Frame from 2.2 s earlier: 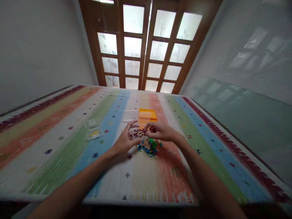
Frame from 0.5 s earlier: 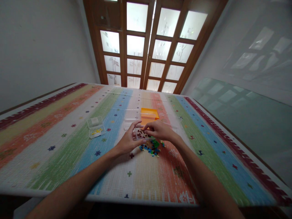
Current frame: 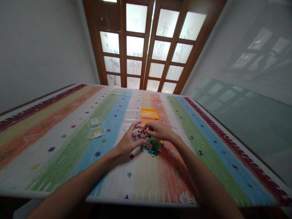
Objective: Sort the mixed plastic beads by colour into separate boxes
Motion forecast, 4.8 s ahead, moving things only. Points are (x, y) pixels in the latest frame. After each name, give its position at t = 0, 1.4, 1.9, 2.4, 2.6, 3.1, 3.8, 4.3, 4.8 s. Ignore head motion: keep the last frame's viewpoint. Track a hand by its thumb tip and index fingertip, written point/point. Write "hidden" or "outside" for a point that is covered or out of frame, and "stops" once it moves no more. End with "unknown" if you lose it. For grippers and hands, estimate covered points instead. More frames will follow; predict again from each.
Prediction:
clear plastic box with brown beads: (140, 134) (140, 133) (139, 133) (139, 133) (140, 133) (139, 133) (136, 126) (136, 125) (137, 128)
left hand: (147, 142)/(143, 123) (147, 142)/(142, 122) (147, 142)/(143, 122) (147, 142)/(143, 122) (146, 141)/(142, 122) (147, 143)/(143, 123) (138, 132)/(132, 116) (138, 132)/(132, 116) (141, 134)/(135, 118)
right hand: (145, 132)/(144, 132) (149, 134)/(145, 136) (148, 134)/(143, 136) (148, 133)/(143, 136) (149, 132)/(144, 133) (148, 135)/(143, 137) (140, 143)/(138, 143) (136, 144)/(136, 143) (142, 138)/(140, 139)

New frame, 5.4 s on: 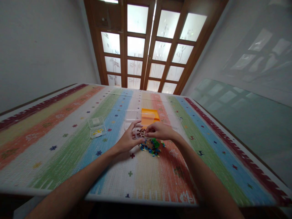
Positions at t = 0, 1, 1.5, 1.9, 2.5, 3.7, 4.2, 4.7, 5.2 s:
left hand: (146, 141)/(143, 122) (147, 141)/(142, 121) (146, 140)/(142, 121) (147, 141)/(143, 122) (147, 141)/(143, 122) (144, 137)/(139, 120) stops
right hand: (147, 136)/(146, 138) (155, 139)/(149, 140) (150, 133)/(147, 138) (149, 135)/(149, 138) (148, 134)/(148, 138) (155, 144)/(151, 145) (154, 145)/(151, 146) (152, 140)/(151, 142) (153, 141)/(149, 141)

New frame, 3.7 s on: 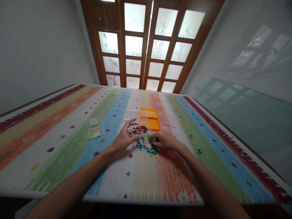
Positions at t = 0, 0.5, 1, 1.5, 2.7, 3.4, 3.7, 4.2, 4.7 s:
left hand: (142, 137)/(137, 120) (142, 137)/(137, 120) (141, 136)/(136, 119) (141, 135)/(136, 119) (142, 138)/(138, 120) (144, 142)/(141, 123) (145, 142)/(142, 123) (145, 141)/(141, 122) (143, 138)/(138, 121)
right hand: (154, 144)/(149, 145) (152, 145)/(149, 146) (150, 140)/(150, 141) (152, 141)/(148, 141) (153, 133)/(151, 133) (147, 136)/(146, 138) (148, 135)/(145, 136) (150, 133)/(144, 136) (155, 134)/(153, 136)

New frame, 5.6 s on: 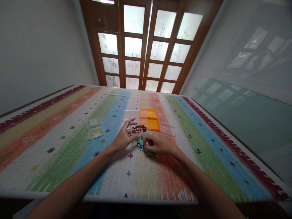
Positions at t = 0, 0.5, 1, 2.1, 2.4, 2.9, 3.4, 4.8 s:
left hand: (141, 136)/(136, 120) (143, 140)/(140, 122) (144, 142)/(141, 123) (141, 136)/(136, 120) (141, 135)/(136, 119) (141, 136)/(136, 120) (142, 137)/(137, 121) (142, 138)/(138, 121)
right hand: (147, 148)/(144, 148) (146, 135)/(147, 134) (148, 137)/(146, 137) (145, 145)/(141, 147) (145, 145)/(140, 147) (144, 147)/(141, 150) (148, 136)/(146, 137) (147, 134)/(141, 133)

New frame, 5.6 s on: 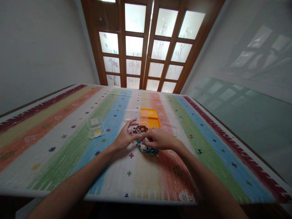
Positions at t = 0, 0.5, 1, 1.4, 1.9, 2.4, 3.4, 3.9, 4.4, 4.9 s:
right hand: (145, 143)/(141, 144) (141, 145)/(137, 147) (142, 146)/(141, 145) (145, 139)/(143, 139) (147, 130)/(144, 131) (149, 130)/(144, 131) (143, 148)/(141, 149) (148, 132)/(147, 133) (146, 130)/(145, 131) (151, 130)/(146, 131)

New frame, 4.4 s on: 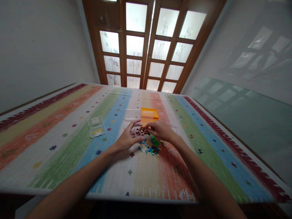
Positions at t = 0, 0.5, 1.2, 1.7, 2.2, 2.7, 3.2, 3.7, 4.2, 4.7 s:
right hand: (147, 130)/(145, 131) (152, 129)/(147, 131) (150, 146)/(151, 146) (151, 148)/(150, 151) (154, 149)/(153, 151) (153, 151)/(151, 153) (153, 148)/(153, 152) (153, 147)/(151, 148) (152, 148)/(149, 149) (150, 140)/(149, 141)

